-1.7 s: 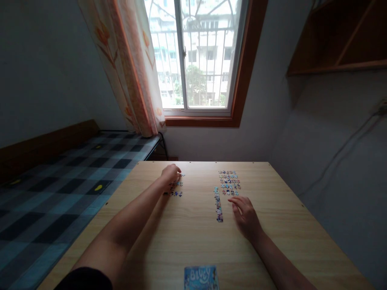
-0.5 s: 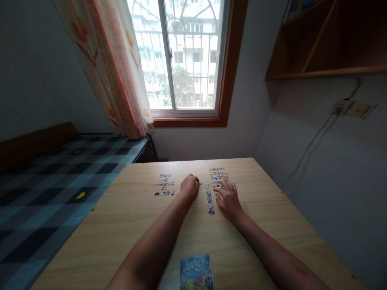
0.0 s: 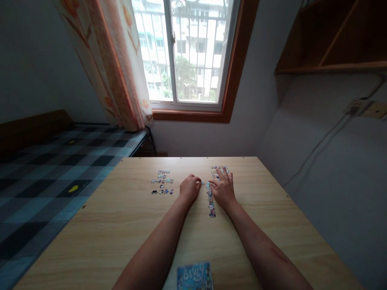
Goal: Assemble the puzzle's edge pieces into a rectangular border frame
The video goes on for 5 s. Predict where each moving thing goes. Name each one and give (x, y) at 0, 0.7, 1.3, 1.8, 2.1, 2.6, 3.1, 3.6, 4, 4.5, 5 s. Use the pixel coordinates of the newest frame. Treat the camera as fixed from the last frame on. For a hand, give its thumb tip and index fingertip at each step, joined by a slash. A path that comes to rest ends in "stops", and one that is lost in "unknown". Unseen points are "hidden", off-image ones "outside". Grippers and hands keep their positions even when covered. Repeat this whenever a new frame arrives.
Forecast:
light blue puzzle edge piece: hidden hidden hidden hidden hidden hidden (184, 177) (197, 183) (198, 184) stops
left hand: (200, 183)/(200, 183) (202, 184)/(203, 184) (201, 179)/(203, 179) (158, 160)/(162, 159) (158, 172)/(160, 171) (158, 174)/(161, 169) (182, 179)/(185, 180) (197, 186)/(199, 183) (197, 186)/(199, 187) (200, 184)/(200, 183) (199, 184)/(200, 183)

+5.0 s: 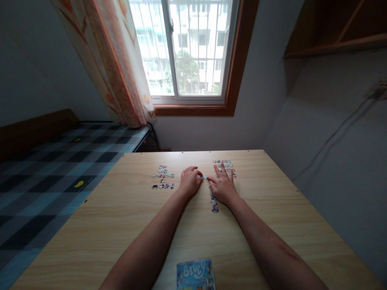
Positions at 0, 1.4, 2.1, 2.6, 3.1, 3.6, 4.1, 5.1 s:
left hand: (201, 178)/(202, 177) (198, 175)/(201, 176) (197, 172)/(200, 172) (153, 168)/(153, 168) (160, 173)/(159, 172) (154, 172)/(154, 171) (153, 172)/(152, 173) unknown
right hand: (210, 183)/(207, 179) (215, 178)/(212, 177) stops

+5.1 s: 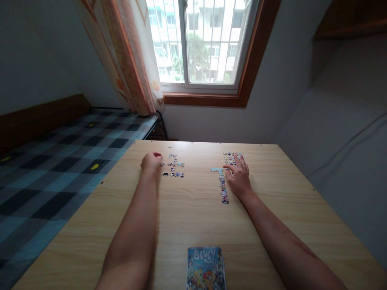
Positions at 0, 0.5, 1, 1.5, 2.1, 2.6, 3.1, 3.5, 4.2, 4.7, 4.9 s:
light blue puzzle edge piece: (171, 147) (171, 147) (169, 147) (201, 163) (210, 168) stops
right hand: (228, 171)/(223, 168) (229, 170)/(224, 166) (228, 170)/(223, 166) (220, 173)/(216, 169) (216, 175)/(213, 171) (218, 173)/(215, 166) (226, 168)/(223, 160) (226, 170)/(223, 162) (226, 170)/(222, 167) stops

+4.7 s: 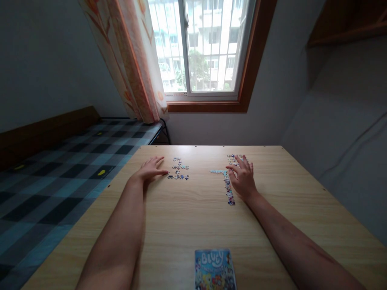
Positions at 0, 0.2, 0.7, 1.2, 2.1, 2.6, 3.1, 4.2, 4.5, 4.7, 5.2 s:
light blue puzzle edge piece: hidden hidden hidden hidden (190, 162) (208, 171) stops
left hand: (168, 171)/(164, 158) (171, 169)/(167, 157) (175, 158)/(174, 157) (184, 166)/(184, 166) (192, 162)/(192, 162) (208, 166)/(210, 167) (208, 167)/(210, 168) (209, 168)/(209, 169) (208, 167)/(208, 167) stops
right hand: (230, 170)/(227, 168) (230, 171)/(227, 168) (230, 171)/(226, 169) (230, 171)/(225, 169) (227, 172)/(223, 171) (221, 174)/(218, 172) (220, 174)/(218, 172) (220, 175)/(218, 172) (225, 171)/(221, 166) (232, 168)/(228, 162) (233, 169)/(227, 164)

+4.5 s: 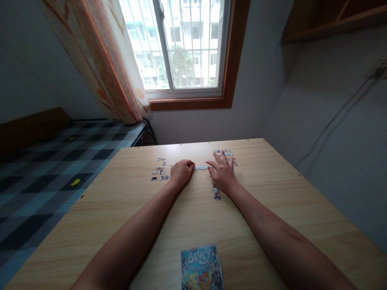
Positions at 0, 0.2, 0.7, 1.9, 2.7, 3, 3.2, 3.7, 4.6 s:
left hand: (193, 165)/(194, 166) (192, 165)/(194, 166) (190, 164)/(193, 164) (192, 172)/(195, 168) (199, 175)/(203, 174) (198, 176)/(203, 175) (196, 174)/(201, 173) (196, 175)/(201, 174) (152, 164)/(155, 162)
right hand: (210, 168)/(206, 164) (217, 164)/(213, 159) stops

